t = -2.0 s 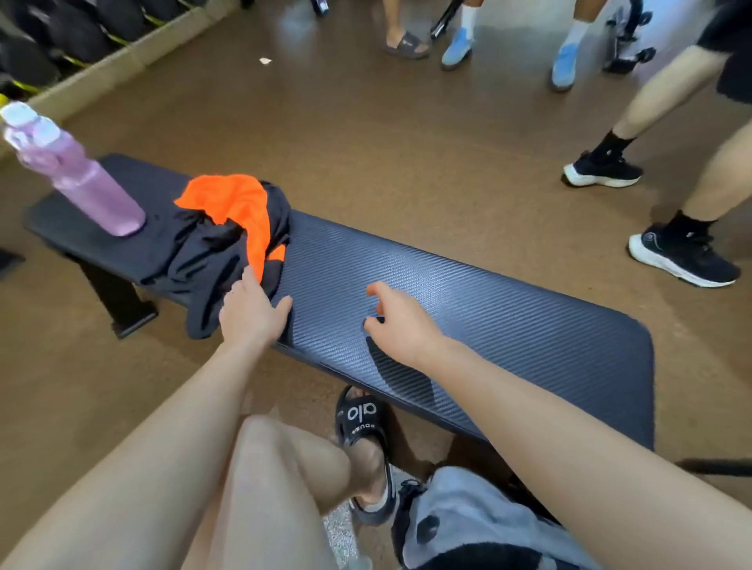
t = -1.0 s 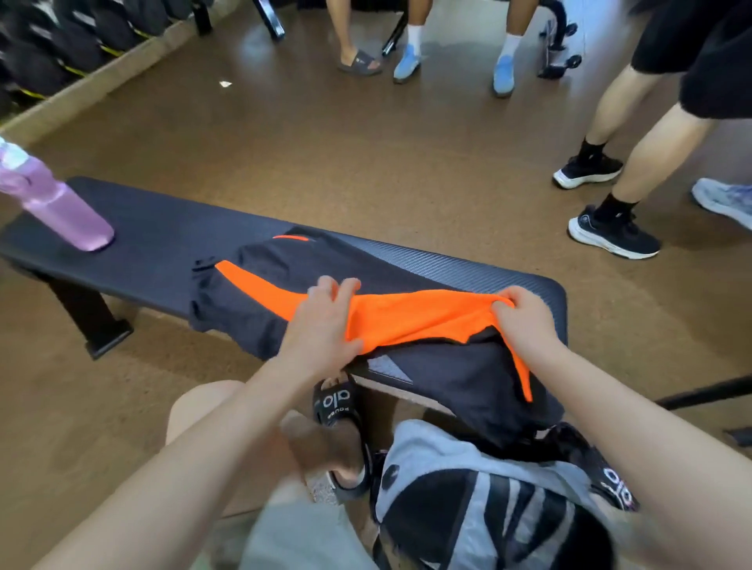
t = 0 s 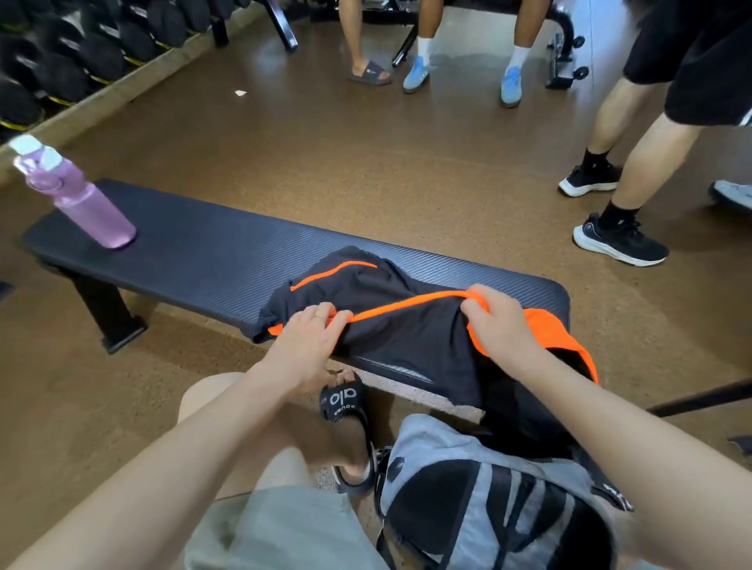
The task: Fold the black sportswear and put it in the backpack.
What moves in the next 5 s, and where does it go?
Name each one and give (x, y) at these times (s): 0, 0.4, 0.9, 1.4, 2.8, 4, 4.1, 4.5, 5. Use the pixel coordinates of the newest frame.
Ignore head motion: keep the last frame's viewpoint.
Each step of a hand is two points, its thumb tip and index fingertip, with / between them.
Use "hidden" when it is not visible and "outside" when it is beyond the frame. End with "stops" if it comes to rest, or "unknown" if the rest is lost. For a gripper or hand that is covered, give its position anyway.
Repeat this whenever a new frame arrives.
black and orange sports shirt: (417, 335) (419, 333) (396, 330) (401, 328) (356, 270) (391, 312) (386, 312) (373, 319) (380, 307)
left hand: (339, 371)/(343, 321) (304, 309)/(308, 300) (344, 294)/(320, 314) (328, 308)/(326, 297) (254, 177)/(263, 175) (262, 266)/(268, 231) (257, 267)/(259, 236) (210, 260)/(194, 241) (390, 325)/(371, 297)
right hand: (469, 304)/(474, 317) (488, 294)/(493, 308) (397, 344)/(398, 296) (408, 288)/(398, 293) (378, 264)/(360, 244) (303, 247)/(274, 244) (289, 247)/(288, 245) (262, 225)/(255, 188) (401, 289)/(401, 283)

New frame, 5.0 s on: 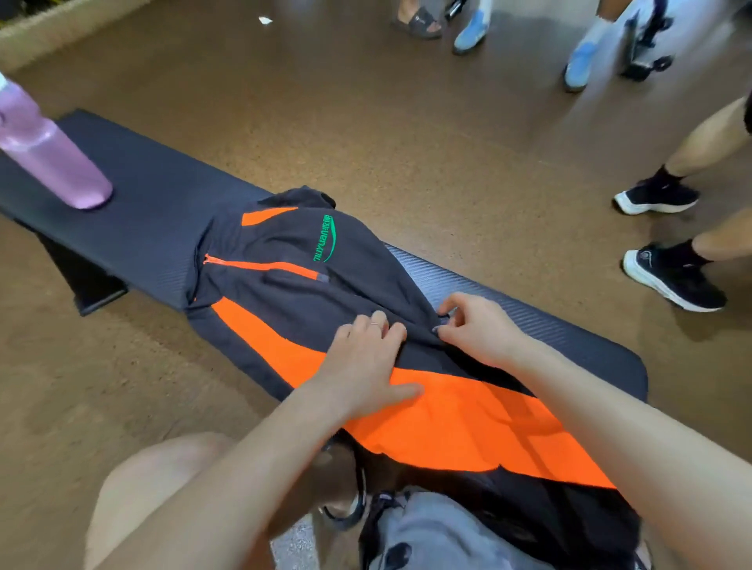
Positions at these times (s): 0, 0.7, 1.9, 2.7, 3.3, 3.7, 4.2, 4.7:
black and orange sports shirt: (411, 358) (404, 377) (387, 329) (393, 355) (458, 374) (433, 367) (418, 365) (395, 347)
left hand: (421, 385)/(399, 339) (396, 386)/(385, 354) (452, 347)/(421, 353) (375, 342)/(381, 353) (449, 376)/(428, 331) (363, 342)/(342, 297) (274, 316)/(219, 286) (204, 310)/(187, 290)
right hand: (438, 333)/(440, 324) (418, 355)/(438, 358) (439, 443)/(421, 400) (482, 322)/(480, 324) (717, 350)/(720, 351) (601, 349)/(610, 355) (601, 343)/(602, 317) (399, 234)/(409, 212)

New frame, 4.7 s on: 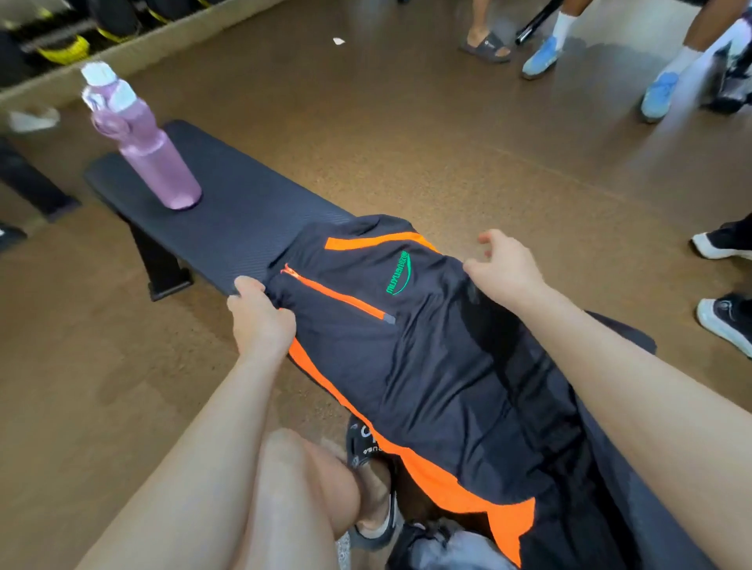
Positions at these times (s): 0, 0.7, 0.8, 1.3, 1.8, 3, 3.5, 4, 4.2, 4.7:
black and orange sports shirt: (452, 376) (428, 353) (428, 365) (455, 367) (497, 393) (511, 405) (488, 385) (478, 376) (475, 371) (450, 356)
left hand: (275, 316)/(261, 295) (269, 279)/(232, 245) (325, 277)/(289, 234) (553, 537)/(532, 460) (553, 471)/(530, 464) (530, 461)/(537, 415) (520, 333)/(512, 279) (488, 326)/(472, 260) (461, 288)/(442, 250) (411, 270)/(408, 272)
right hand: (469, 263)/(480, 241) (383, 237)/(401, 208) (410, 246)/(431, 222) (637, 385)/(662, 366) (736, 470)/(743, 428) (697, 484)/(719, 444) (589, 339)/(589, 346) (597, 332)/(595, 338) (562, 312)/(548, 318) (454, 264)/(456, 276)

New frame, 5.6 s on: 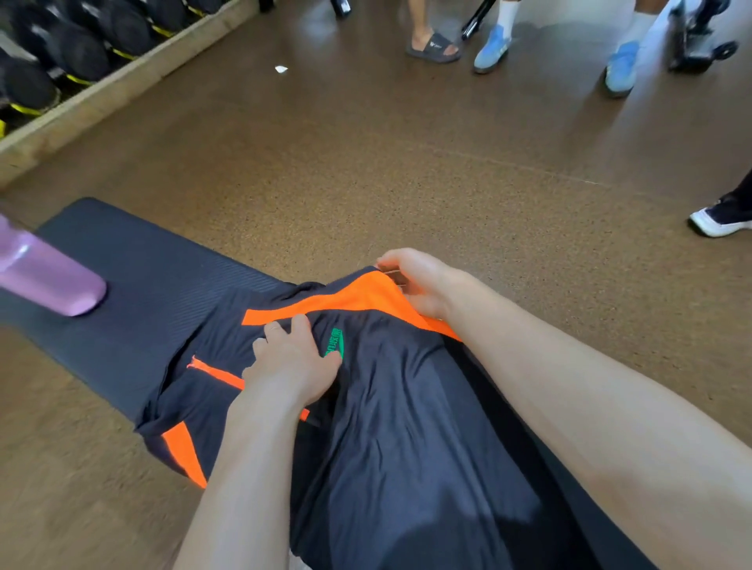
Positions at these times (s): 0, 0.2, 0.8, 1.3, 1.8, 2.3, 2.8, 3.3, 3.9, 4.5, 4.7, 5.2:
black and orange sports shirt: (417, 452) (411, 451) (409, 449) (438, 465) (452, 508) (450, 533) (439, 567) (433, 526) (425, 519) outside (420, 550) (438, 520)
left hand: (335, 348)/(306, 330) (321, 352)/(289, 319) (269, 351)/(244, 323) (178, 374)/(155, 351) (195, 472)/(179, 449) (180, 493)/(196, 477) (154, 470)/(172, 467) (150, 468)/(174, 460) (149, 465)/(171, 452) (149, 454)/(133, 456) (127, 457)/(109, 452) (157, 476)/(162, 447)
right hand: (376, 268)/(378, 270) (385, 258)/(391, 252) (362, 303)/(367, 309) (306, 436)/(304, 380) outside/(309, 527) outside/(304, 520) outside outside outside outside outside/(369, 543) outside/(307, 518)

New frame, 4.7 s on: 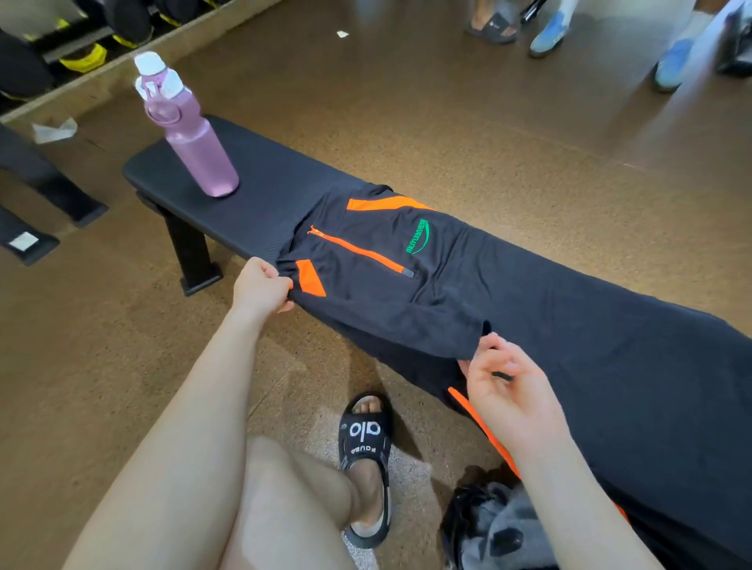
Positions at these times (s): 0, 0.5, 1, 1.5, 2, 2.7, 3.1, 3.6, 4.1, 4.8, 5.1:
black and orange sports shirt: (511, 335) (516, 333) (515, 341) (500, 337) (497, 320) (478, 298) (489, 287) (493, 293) (497, 295) (516, 307) (518, 309)
left hand: (281, 285)/(273, 276) (304, 299)/(305, 282) (295, 263)/(290, 275) (286, 261)/(280, 266) (428, 256)/(409, 208) (427, 261)/(405, 212) (427, 234)/(400, 210) (418, 230)/(388, 201) (419, 230)/(387, 202) (414, 206)/(384, 210) (398, 214)/(388, 202)
right hand: (486, 338)/(475, 329) (427, 367)/(423, 325) (457, 283)/(460, 290) (459, 251)/(467, 253) (458, 204)/(454, 199) (405, 201)/(400, 198) (405, 181)/(401, 181) (431, 204)/(426, 204) (457, 201)/(465, 195) (463, 296)/(446, 270) (474, 292)/(482, 271)

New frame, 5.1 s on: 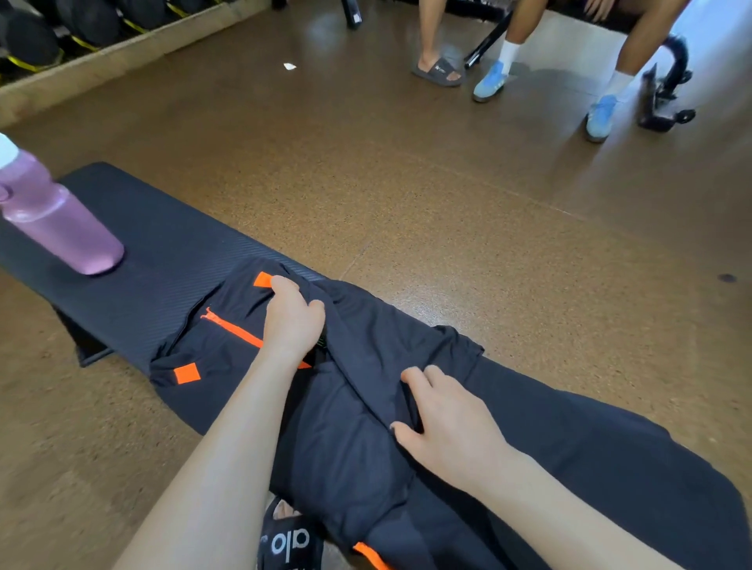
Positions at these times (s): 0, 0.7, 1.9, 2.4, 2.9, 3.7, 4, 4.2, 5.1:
black and orange sports shirt: (447, 429) (437, 420) (435, 435) (434, 431) (429, 449) (429, 449) (428, 456) (432, 459) (435, 469)
left hand: (311, 303)/(299, 289) (303, 287)/(297, 263) (315, 310)/(321, 274) (319, 303)/(302, 264) (359, 323)/(340, 284) outside outside outside outside
right hand: (392, 417)/(403, 384) (394, 406)/(403, 365) (446, 371)/(446, 331) (394, 383)/(400, 341) (414, 412)/(414, 362) (729, 544)/outside outside outside (750, 520)/(751, 489)

